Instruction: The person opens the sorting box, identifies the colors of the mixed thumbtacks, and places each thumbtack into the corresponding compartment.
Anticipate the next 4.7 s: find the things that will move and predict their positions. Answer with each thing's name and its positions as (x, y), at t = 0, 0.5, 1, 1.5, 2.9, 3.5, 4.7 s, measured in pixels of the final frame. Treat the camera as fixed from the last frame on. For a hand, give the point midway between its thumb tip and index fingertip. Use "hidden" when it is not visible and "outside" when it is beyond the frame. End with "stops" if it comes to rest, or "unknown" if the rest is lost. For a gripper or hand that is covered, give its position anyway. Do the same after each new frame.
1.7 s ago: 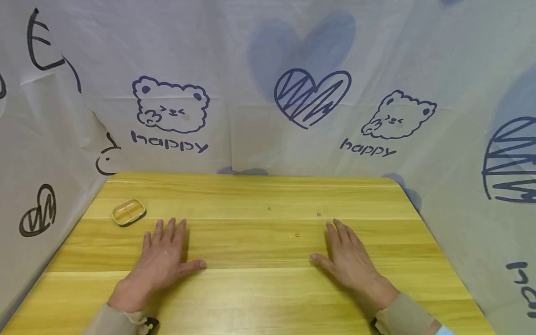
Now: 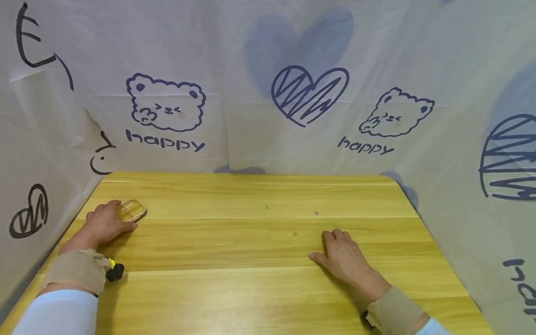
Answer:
yellow sorting box with clear hinged lid: (131, 210) (152, 213) (185, 223) (218, 232) (255, 244) stops
left hand: (133, 210) (155, 211) (186, 219) (217, 228) (250, 240) stops
right hand: (313, 240) (313, 240) (309, 239) (302, 236) (256, 238) stops

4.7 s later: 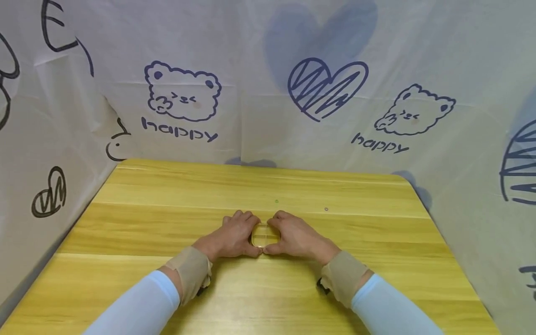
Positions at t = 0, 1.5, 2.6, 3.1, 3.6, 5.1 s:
right hand: (264, 232) (267, 234) (274, 222) (276, 214) (277, 213) (297, 192)

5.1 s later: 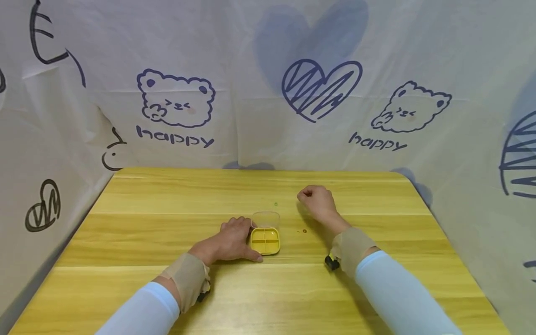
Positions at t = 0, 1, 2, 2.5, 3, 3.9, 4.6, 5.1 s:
green thumbtack: (276, 203) (276, 203) (288, 201) (294, 200) (301, 210) (308, 214) stops
right hand: (295, 194) (275, 199) (277, 197) (292, 197) (298, 209) (303, 213) stops

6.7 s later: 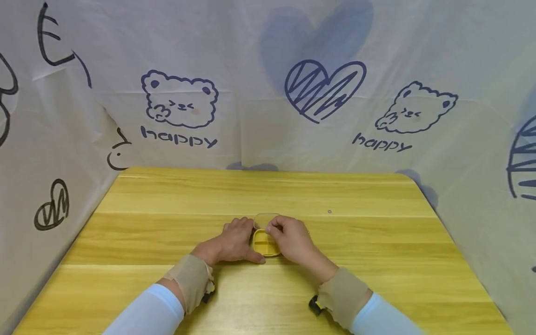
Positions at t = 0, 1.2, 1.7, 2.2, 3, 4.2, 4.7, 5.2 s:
green thumbtack: (266, 229) hidden hidden (259, 239) stops
right hand: (266, 226) (258, 232) (256, 231) (283, 215) (328, 202) (325, 209) (328, 209) (320, 207)

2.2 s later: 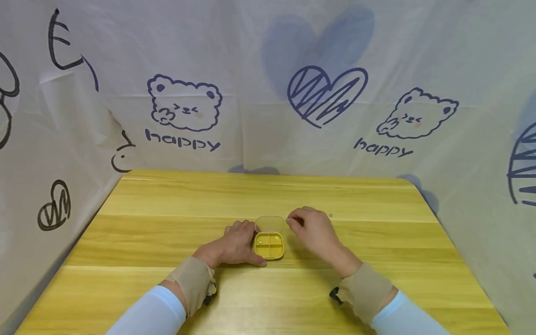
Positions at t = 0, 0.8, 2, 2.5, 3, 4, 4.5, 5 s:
purple thumbtack: (331, 215) (331, 215) (331, 215) (327, 215) (324, 215) (302, 223) (305, 221) (313, 220)
right hand: (285, 218) (329, 206) (327, 212) (329, 212) (322, 210) (301, 219) (303, 220) (311, 219)

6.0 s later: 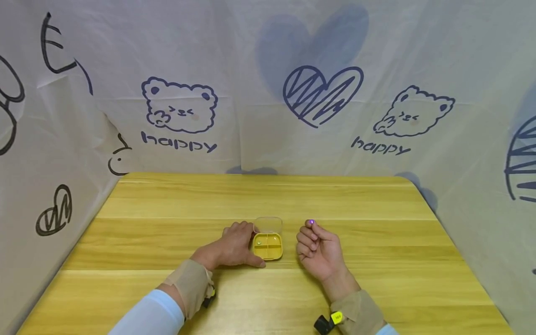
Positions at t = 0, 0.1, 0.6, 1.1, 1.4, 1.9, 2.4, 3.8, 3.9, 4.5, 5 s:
purple thumbtack: (312, 221) (312, 222) (303, 223) (279, 230) (273, 234) hidden hidden (271, 242) stops
right hand: (309, 221) (309, 221) (303, 223) (278, 227) (273, 231) (273, 237) (271, 236) (302, 229) (301, 230) stops

